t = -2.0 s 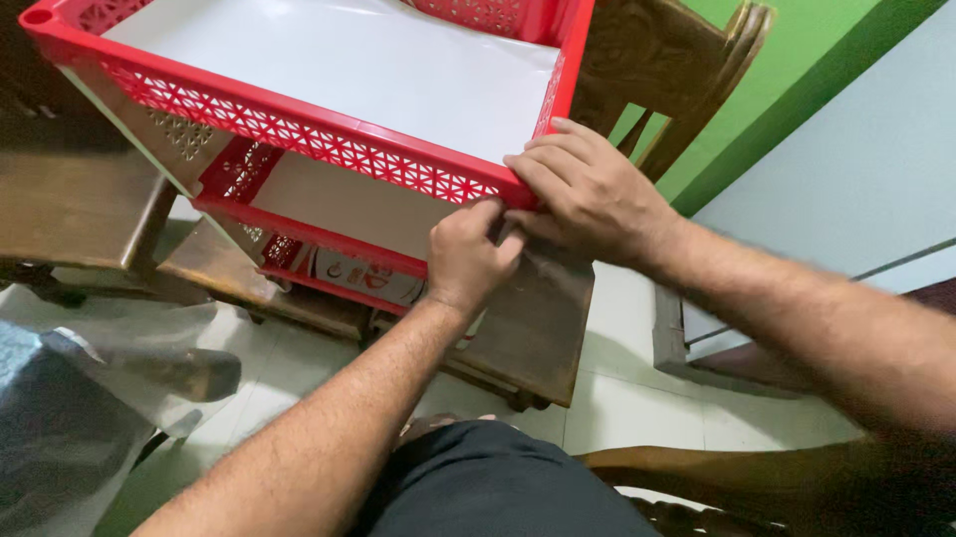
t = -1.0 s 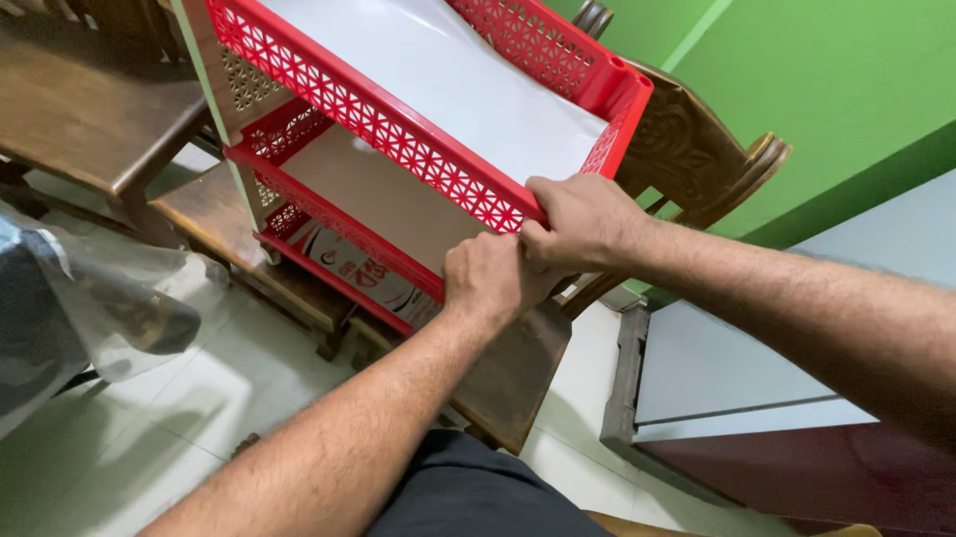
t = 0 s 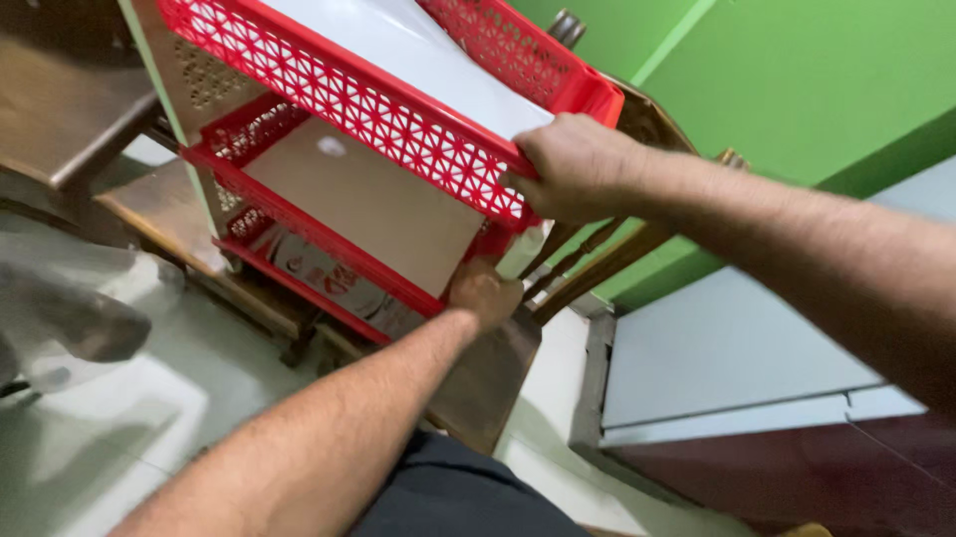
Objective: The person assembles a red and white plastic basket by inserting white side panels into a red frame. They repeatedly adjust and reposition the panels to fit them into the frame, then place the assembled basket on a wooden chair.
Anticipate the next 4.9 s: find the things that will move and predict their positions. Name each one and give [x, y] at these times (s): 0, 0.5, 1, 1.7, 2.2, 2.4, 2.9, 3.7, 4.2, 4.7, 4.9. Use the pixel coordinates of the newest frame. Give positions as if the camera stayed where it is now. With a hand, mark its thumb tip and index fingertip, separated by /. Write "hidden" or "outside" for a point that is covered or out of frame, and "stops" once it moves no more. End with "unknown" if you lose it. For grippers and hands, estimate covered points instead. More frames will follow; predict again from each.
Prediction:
red plastic basket tray with white paper liner: [403, 72] [369, 78] [374, 85] [366, 124] [356, 86] [366, 79] [423, 114] [456, 158] [453, 160] [441, 143] [442, 144]
red and white tiered plastic rack: [358, 221] [342, 232] [320, 226] [291, 258] [299, 247] [302, 237] [322, 241] [270, 173] [294, 178] [307, 189] [300, 183]
left hand: [508, 286]/[497, 286] [518, 286]/[487, 266] [475, 283]/[463, 251] [223, 142]/[196, 84] [222, 160]/[209, 89] [208, 149]/[216, 76] [210, 38]/[247, 37] [356, 39]/[365, 14] [373, 58]/[389, 52] [383, 64]/[393, 63] [379, 58]/[387, 60]
right hand: [507, 182]/[532, 176] [505, 224]/[520, 206] [482, 227]/[505, 213] [150, 120]/[140, 40] [173, 97]/[173, 31] [167, 94]/[164, 29] [216, 28]/[224, 12] [380, 15]/outside [362, 16]/[387, 29] [357, 23]/[379, 48] [357, 24]/[379, 49]

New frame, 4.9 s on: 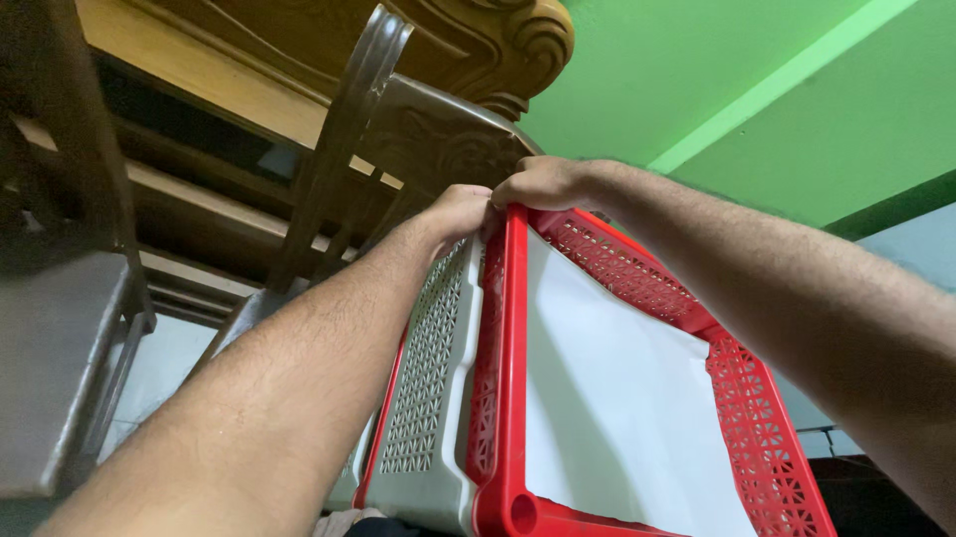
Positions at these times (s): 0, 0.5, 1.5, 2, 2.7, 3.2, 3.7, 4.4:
red plastic basket tray with white paper liner: [635, 380] [637, 376] [629, 375] [613, 376] [620, 377] [636, 382] [627, 380] [635, 386]
red and white tiered plastic rack: [418, 388] [417, 388] [415, 400] [414, 406] stops
left hand: [498, 214]/[507, 215] [502, 216]/[504, 221] [500, 230]/[515, 211] [515, 203]/[521, 207] [514, 208]/[526, 200] [509, 232]/[535, 204] [523, 217]/[537, 203] [514, 237]/[540, 208]
right hand: [496, 205]/[511, 220] [497, 203]/[517, 222] [510, 196]/[518, 184] [523, 260]/[511, 247] [515, 278]/[517, 257] [546, 265]/[550, 255] [534, 283]/[537, 256] [561, 269]/[560, 265]

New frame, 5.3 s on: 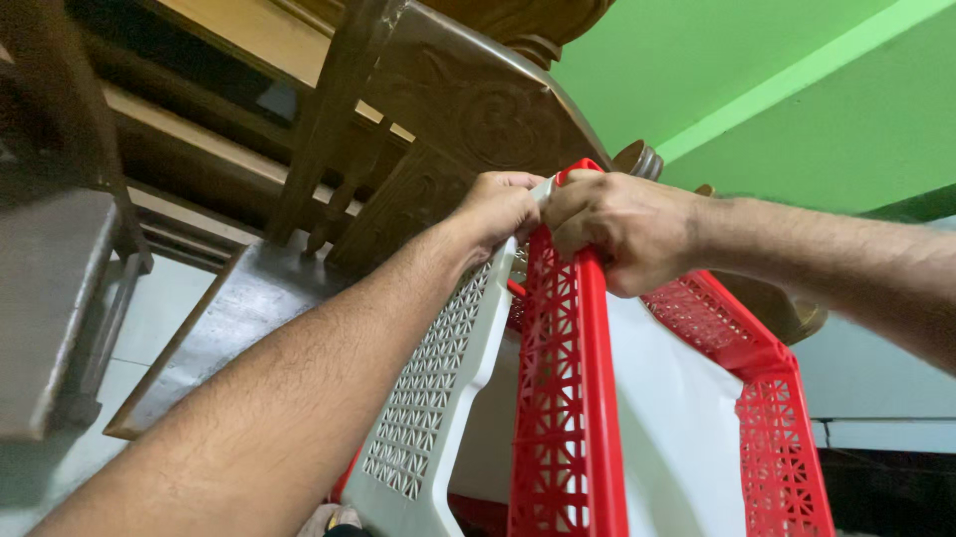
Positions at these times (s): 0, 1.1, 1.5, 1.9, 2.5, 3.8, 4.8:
red plastic basket tray with white paper liner: [657, 395] [637, 426] [555, 366] [548, 341] [535, 373] [407, 195] [325, 228]
red and white tiered plastic rack: [426, 403] [377, 386] outside [438, 515] outside [353, 393] [320, 386]
left hand: [530, 226]/[559, 197] [509, 201]/[517, 179] [469, 70]/[465, 50] [776, 350]/[734, 313] [760, 408]/[728, 390] [645, 96]/[544, 73] [624, 95]/[521, 56]
right hand: [590, 269]/[583, 261] [683, 251]/[654, 181] [804, 401]/[831, 358] [815, 430]/[754, 404] [737, 431]/[699, 394] [600, 81]/[589, 104] [553, 89]/[544, 90]

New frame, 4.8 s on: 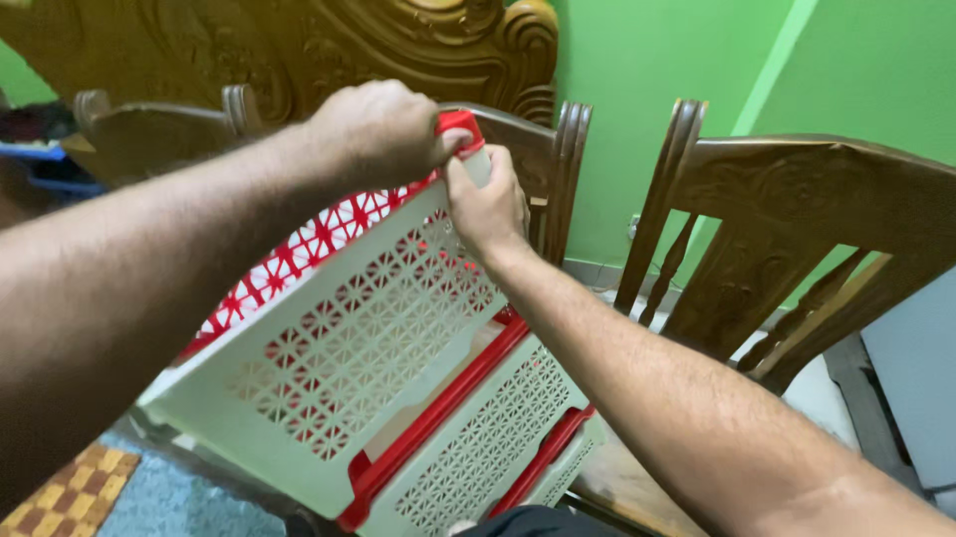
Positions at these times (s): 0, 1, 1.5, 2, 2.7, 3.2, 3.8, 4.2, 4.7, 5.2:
red plastic basket tray with white paper liner: [314, 242] [269, 272] [262, 276] [304, 231] [553, 238] [614, 289] [580, 294] [535, 287] [565, 305] [558, 265]
red and white tiered plastic rack: [433, 388] [454, 400] [440, 419] [429, 427] [531, 446] [518, 477] [496, 451] [489, 446] [482, 423] [495, 416]
left hand: [467, 148]/[420, 153] [75, 295]/[30, 260] [222, 424]/[165, 395] [156, 298]/[166, 276] [443, 176]/[451, 168] [534, 260]/[482, 214] [692, 524]/[622, 416] [701, 516]/[635, 407] outside/[573, 451] outside/[565, 486]
right hand: [450, 159]/[475, 159] [463, 168]/[430, 115] [464, 207]/[461, 201] [492, 229]/[486, 208] [805, 310]/[792, 275] [660, 406]/[697, 385] [631, 400]/[662, 397] [637, 382]/[661, 378] [569, 433]/[600, 415] [653, 332]/[661, 316]

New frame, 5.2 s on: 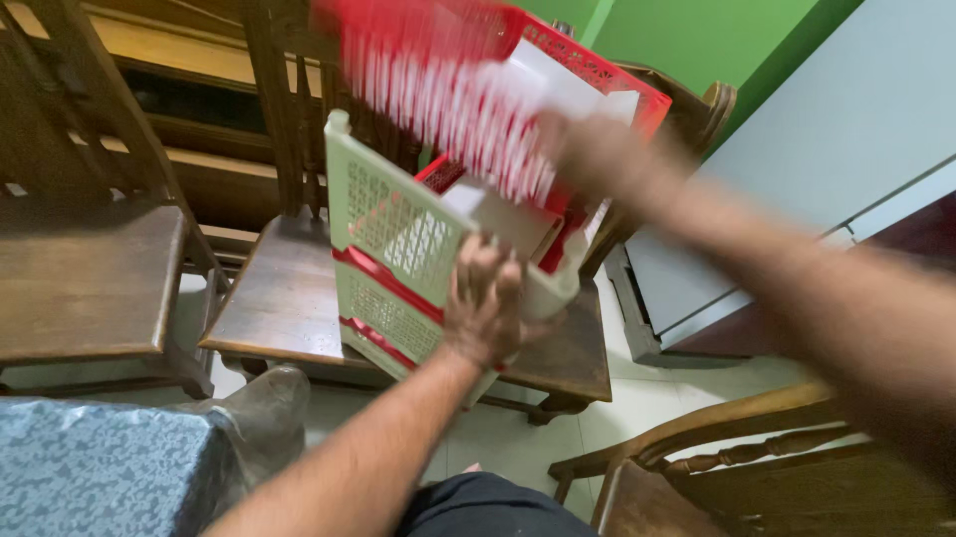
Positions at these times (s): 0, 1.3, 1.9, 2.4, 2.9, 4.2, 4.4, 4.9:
red plastic basket tray with white paper liner: [493, 90] [482, 108] [465, 121] [458, 109] [457, 131] [433, 141] [440, 118] [458, 120]
red and white tiered plastic rack: [426, 276] [409, 285] [482, 288] [471, 289] [457, 301] [489, 295] [463, 303] [482, 301]
left hand: [560, 304]/[523, 254] [508, 306]/[486, 253] [491, 226]/[445, 220] [427, 239]/[377, 194] [403, 258]/[338, 218] [608, 181]/[597, 163] [601, 196]/[591, 171] [607, 175]/[610, 141]
right hand: [559, 142]/[562, 132] [518, 185]/[521, 155] [616, 131]/[637, 108] [597, 146]/[637, 111] [596, 166]/[626, 127] [654, 144]/[605, 147] [648, 154]/[597, 158] [639, 160]/[603, 164]

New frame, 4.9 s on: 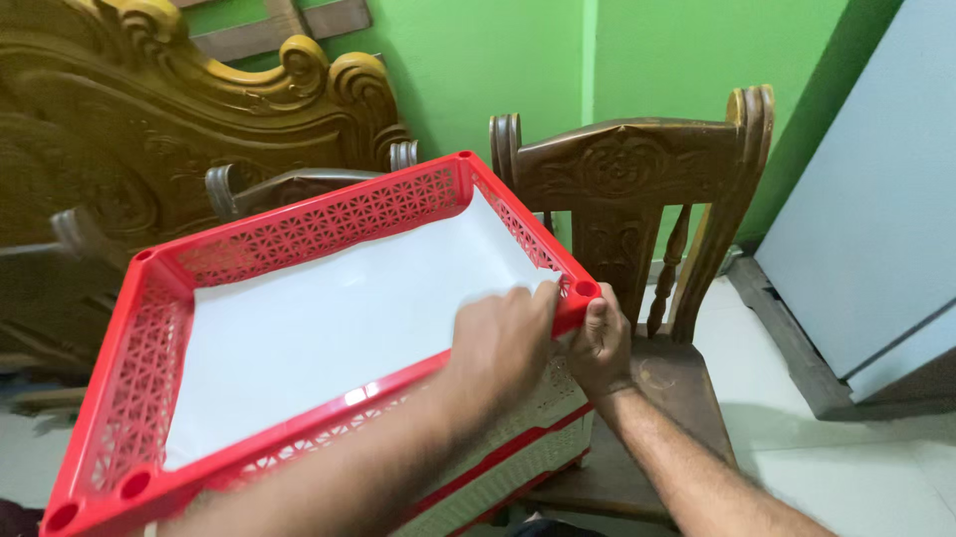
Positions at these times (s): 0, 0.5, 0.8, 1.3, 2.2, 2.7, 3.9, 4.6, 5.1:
red plastic basket tray with white paper liner: [329, 331] [267, 275] [253, 256] [288, 230] [199, 266] [116, 345] outside outside outside
red and white tiered plastic rack: [485, 455] [406, 436] [398, 426] [401, 416] [388, 419] [380, 445] stops
left hand: [553, 331]/[544, 290] [507, 252]/[461, 226] [475, 232]/[417, 194] [438, 242]/[409, 228] [381, 268]/[327, 251] [250, 392]/[232, 391] outside outside outside
right hand: [596, 302]/[574, 294] [541, 297]/[548, 292] [533, 293]/[541, 292] [548, 272]/[542, 274] [480, 319]/[497, 298] [465, 181]/[386, 229] outside outside outside

